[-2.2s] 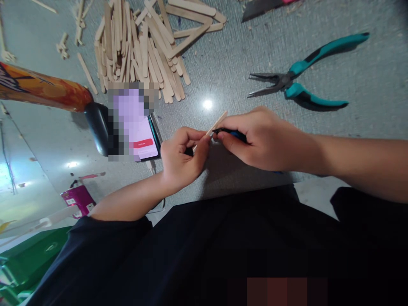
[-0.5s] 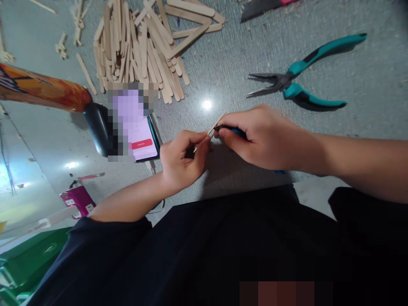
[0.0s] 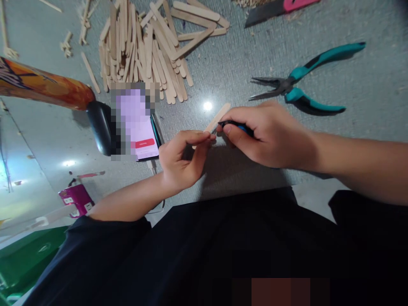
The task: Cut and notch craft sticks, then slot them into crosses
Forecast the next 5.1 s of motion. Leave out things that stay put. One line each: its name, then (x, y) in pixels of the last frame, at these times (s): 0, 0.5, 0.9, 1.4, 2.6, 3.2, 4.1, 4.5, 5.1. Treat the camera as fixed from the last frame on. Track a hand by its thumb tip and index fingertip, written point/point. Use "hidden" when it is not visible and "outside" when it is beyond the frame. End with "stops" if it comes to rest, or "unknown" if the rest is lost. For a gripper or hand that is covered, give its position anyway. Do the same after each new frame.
blue utility knife: (245, 131) (246, 131) (246, 130) (247, 131) (248, 151) (249, 144) hidden hidden hidden
slotted wooden craft stick: (214, 124) (214, 125) (215, 125) (214, 125) (215, 126) (214, 124) (205, 129) (195, 132) (181, 116)
left hand: (208, 142)/(209, 138) (207, 142)/(211, 137) (208, 144)/(212, 137) (210, 142)/(211, 138) (214, 141)/(198, 132) (212, 139)/(198, 131) (202, 136)/(199, 145) (197, 132)/(191, 148) (180, 124)/(187, 134)
right hand: (224, 128)/(222, 139) (223, 129)/(218, 141) (221, 128)/(221, 142) (220, 128)/(224, 143) (215, 132)/(226, 147) (220, 123)/(225, 139) (283, 34)/(304, 47) (265, 36)/(274, 34) (178, 50)/(188, 57)

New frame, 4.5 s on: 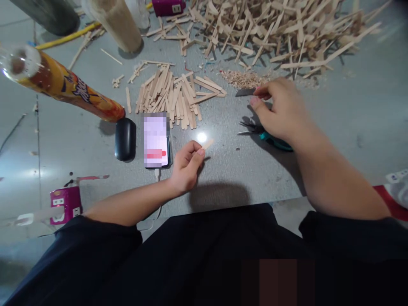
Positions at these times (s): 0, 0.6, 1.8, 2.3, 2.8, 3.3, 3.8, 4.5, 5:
slotted wooden craft stick: (204, 148) (196, 137) (209, 143) (209, 147) (212, 150) (211, 143) (211, 148) (206, 145) (208, 146)
wooden craft stick: (204, 99) hidden (214, 148) (215, 152) (214, 153) (212, 148) (216, 154) (217, 142) hidden
left hand: (207, 147)/(197, 160) (196, 141)/(195, 151) (209, 154)/(208, 159) (210, 158)/(207, 164) (211, 160)/(208, 165) (209, 152)/(210, 162) (218, 154)/(212, 167) (212, 150)/(207, 161) (215, 151)/(211, 162)
right hand: (248, 103)/(252, 103) (196, 99)/(201, 103) (209, 149)/(224, 161) (209, 152)/(222, 163) (202, 157)/(218, 165) (209, 148)/(209, 152) (208, 155)/(211, 154) (215, 145)/(211, 146) (212, 149)/(214, 158)

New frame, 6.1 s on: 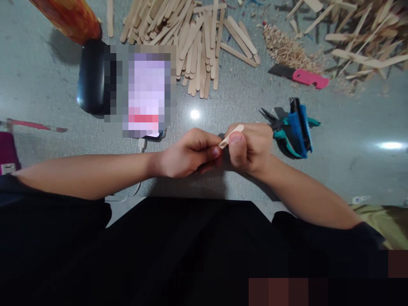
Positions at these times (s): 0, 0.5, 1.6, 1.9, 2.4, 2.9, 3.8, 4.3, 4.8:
blue utility knife: (301, 128) (301, 128) (301, 128) (301, 128) (301, 128) (301, 128) (298, 112) (254, 115) (238, 126)
slotted wooden craft stick: (226, 140) (227, 136) (223, 131) (216, 124) (226, 131) (208, 111) stops
wooden craft stick: hidden (222, 141) (224, 138) (216, 126) (236, 140) (218, 147) stops
left hand: (240, 150)/(214, 169) (242, 150)/(216, 163) (220, 146)/(209, 157) (213, 132)/(202, 143) (221, 135)/(209, 143) (222, 109)/(206, 131) (216, 113)/(211, 138) (211, 113)/(209, 135) (210, 123)/(210, 140)
right hand: (232, 136)/(224, 150) (234, 133)/(222, 152) (215, 155)/(233, 156) (218, 129)/(238, 153) (236, 147)/(244, 171) (221, 153)/(229, 165) (282, 135)/(295, 102) (252, 127)/(252, 99) (241, 135)/(239, 109)

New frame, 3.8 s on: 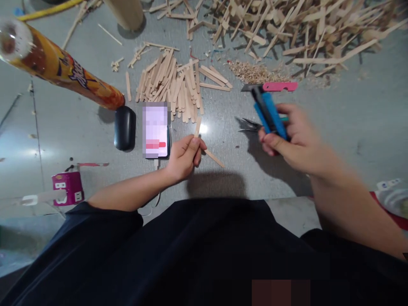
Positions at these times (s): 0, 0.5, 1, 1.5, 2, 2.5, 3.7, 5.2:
blue utility knife: (270, 117) (233, 128) (226, 138) (226, 138) (227, 137) (240, 120) (230, 135) (234, 132)
right hand: (263, 138)/(264, 111) (234, 137)/(227, 118) (230, 144)/(222, 125) (230, 144)/(222, 128) (232, 141)/(223, 126) (242, 126)/(240, 110) (237, 138)/(230, 123) (238, 137)/(232, 123)

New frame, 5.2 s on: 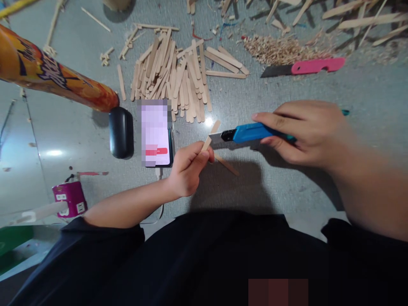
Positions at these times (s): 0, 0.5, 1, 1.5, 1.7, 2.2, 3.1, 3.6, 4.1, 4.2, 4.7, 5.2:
blue utility knife: (251, 133) (263, 109) (261, 112) (290, 86) (293, 82) (311, 82) (305, 70) (349, 108) (380, 148) (381, 138) stops
slotted wooden craft stick: (210, 139) (210, 139) (209, 140) (210, 146) (211, 149) (215, 144) (209, 145) (215, 139) (204, 136) (219, 134) (244, 115) (207, 112)
wooden craft stick: (226, 165) (226, 165) (226, 165) (226, 165) (226, 165) (226, 165) (226, 165) (226, 165) (226, 165) (226, 165) (232, 163) (231, 151)
left hand: (210, 149)/(210, 166) (210, 149)/(211, 167) (209, 149)/(210, 167) (210, 154)/(207, 170) (212, 157)/(209, 172) (218, 155)/(211, 165) (209, 152)/(208, 169) (218, 149)/(210, 162) (222, 131)/(210, 150) (244, 135)/(221, 155) (262, 127)/(244, 146) (214, 109)/(220, 138)
right hand: (258, 139)/(249, 121) (267, 118)/(268, 102) (265, 116)/(264, 107) (287, 105)/(289, 108) (289, 103)/(289, 113) (287, 104)/(289, 106) (322, 102)/(280, 89) (330, 120)/(320, 102) (292, 142)/(281, 132) (245, 162)/(242, 152) (246, 161)/(237, 162) (249, 174)/(248, 180)

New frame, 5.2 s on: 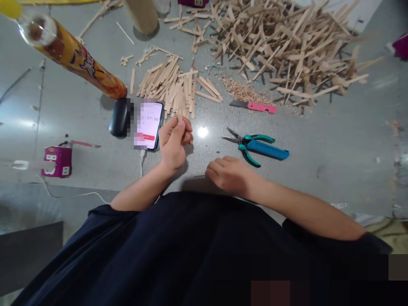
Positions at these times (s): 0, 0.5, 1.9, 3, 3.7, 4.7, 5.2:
slotted wooden craft stick: (180, 116) (165, 106) (209, 128) (213, 134) (220, 139) (217, 140) (214, 131)
wooden craft stick: (202, 150) (203, 142) (222, 143) (226, 143) (218, 141) (230, 160) (221, 139)
left hand: (182, 114)/(188, 134) (166, 108)/(177, 130) (210, 134)/(209, 148) (210, 144)/(207, 151) (221, 142)/(213, 155) (215, 141)/(210, 152) (217, 140)/(219, 148)
right hand: (210, 169)/(211, 175) (209, 149)/(210, 153) (223, 149)/(229, 151) (223, 146)/(228, 151) (223, 144)/(223, 148) (221, 171)/(221, 169) (226, 147)/(221, 149)

